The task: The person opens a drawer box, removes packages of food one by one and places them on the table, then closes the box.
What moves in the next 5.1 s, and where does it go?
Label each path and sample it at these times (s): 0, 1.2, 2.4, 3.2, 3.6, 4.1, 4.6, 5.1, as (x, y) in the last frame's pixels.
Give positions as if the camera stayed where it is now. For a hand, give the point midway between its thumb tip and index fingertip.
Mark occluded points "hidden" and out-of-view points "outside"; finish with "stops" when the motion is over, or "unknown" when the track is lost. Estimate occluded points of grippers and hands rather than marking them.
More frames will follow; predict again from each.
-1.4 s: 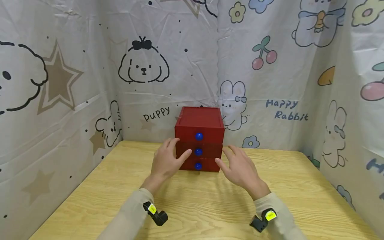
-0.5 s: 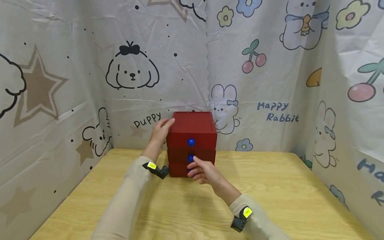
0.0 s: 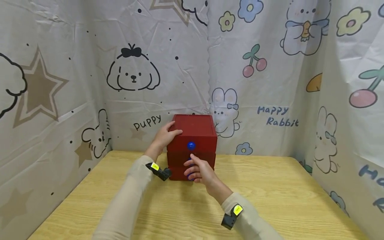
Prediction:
right hand: (187, 159) (187, 145) (187, 147) (187, 149) (187, 149) stops

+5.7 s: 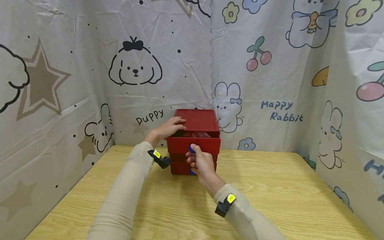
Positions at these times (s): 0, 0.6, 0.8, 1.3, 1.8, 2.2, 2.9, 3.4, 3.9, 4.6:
red top drawer with blue knob: (193, 144) (193, 145) (193, 145) (193, 146) (193, 147) (193, 148) (193, 150) (194, 150) (193, 151) (193, 153)
right hand: (189, 148) (189, 150) (189, 150) (189, 151) (189, 153) (189, 154) (189, 156) (188, 157) (189, 159) (189, 161)

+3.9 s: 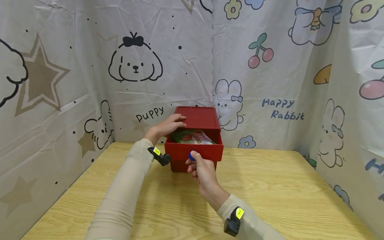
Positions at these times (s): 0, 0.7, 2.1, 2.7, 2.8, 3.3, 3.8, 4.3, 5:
right hand: (189, 156) (189, 159) (189, 163) (189, 165) (189, 165) (189, 165) (189, 165) (189, 164) (189, 169)

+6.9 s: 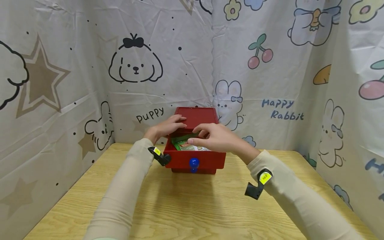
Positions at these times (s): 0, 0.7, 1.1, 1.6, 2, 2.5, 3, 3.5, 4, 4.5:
right hand: (191, 137) (188, 137) (184, 139) (185, 145) (186, 147) (188, 146) (188, 145) (189, 147) stops

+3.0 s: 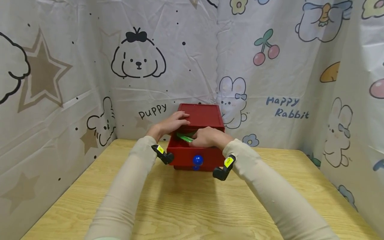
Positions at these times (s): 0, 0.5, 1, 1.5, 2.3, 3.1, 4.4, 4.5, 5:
green snack packet: (194, 140) (194, 141) (195, 141) (195, 142) (196, 143) (198, 142) (202, 140) stops
right hand: (191, 142) (192, 144) (195, 147) (194, 146) (193, 144) (195, 142) (197, 139) stops

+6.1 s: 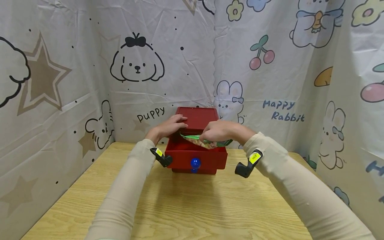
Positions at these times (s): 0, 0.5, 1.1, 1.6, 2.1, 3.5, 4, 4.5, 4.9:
green snack packet: (206, 142) (210, 141) (217, 140) (224, 140) (230, 139) (254, 131) (257, 135) (259, 137) (260, 142)
right hand: (202, 142) (206, 141) (215, 140) (223, 139) (227, 139) (248, 130) (250, 134) (253, 135) (254, 140)

